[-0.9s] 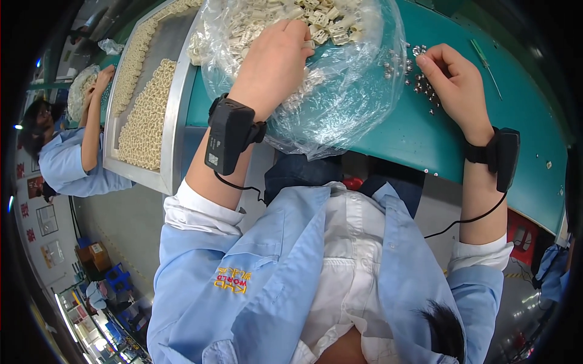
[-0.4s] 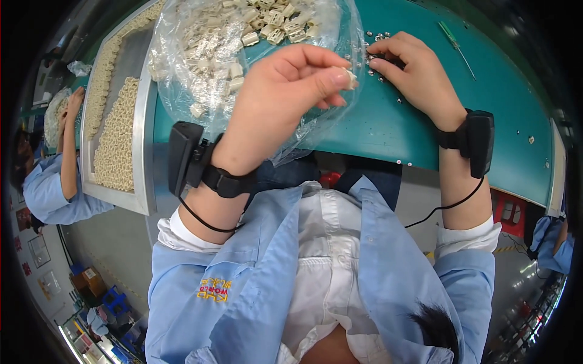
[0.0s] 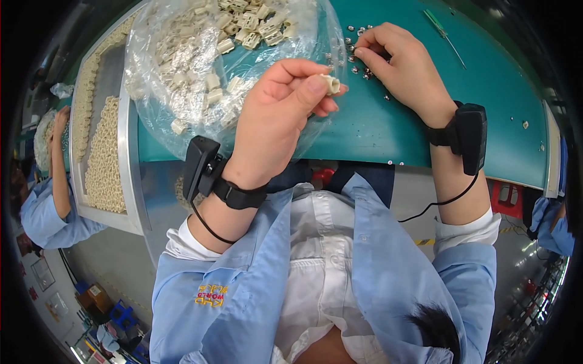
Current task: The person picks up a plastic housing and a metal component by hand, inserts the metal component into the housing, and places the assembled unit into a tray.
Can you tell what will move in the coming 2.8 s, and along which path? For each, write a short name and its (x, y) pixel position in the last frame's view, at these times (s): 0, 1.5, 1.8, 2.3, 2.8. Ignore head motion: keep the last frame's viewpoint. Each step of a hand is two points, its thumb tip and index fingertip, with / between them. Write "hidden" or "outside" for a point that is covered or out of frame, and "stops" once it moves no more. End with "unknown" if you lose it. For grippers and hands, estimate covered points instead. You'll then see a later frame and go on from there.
cream plastic housing: (330, 85) hidden (333, 98) (330, 97) (328, 96)
right hand: (358, 56)/(364, 50) (363, 57)/(365, 48) (364, 53)/(369, 47) (363, 52)/(368, 48) (373, 47)/(371, 41)

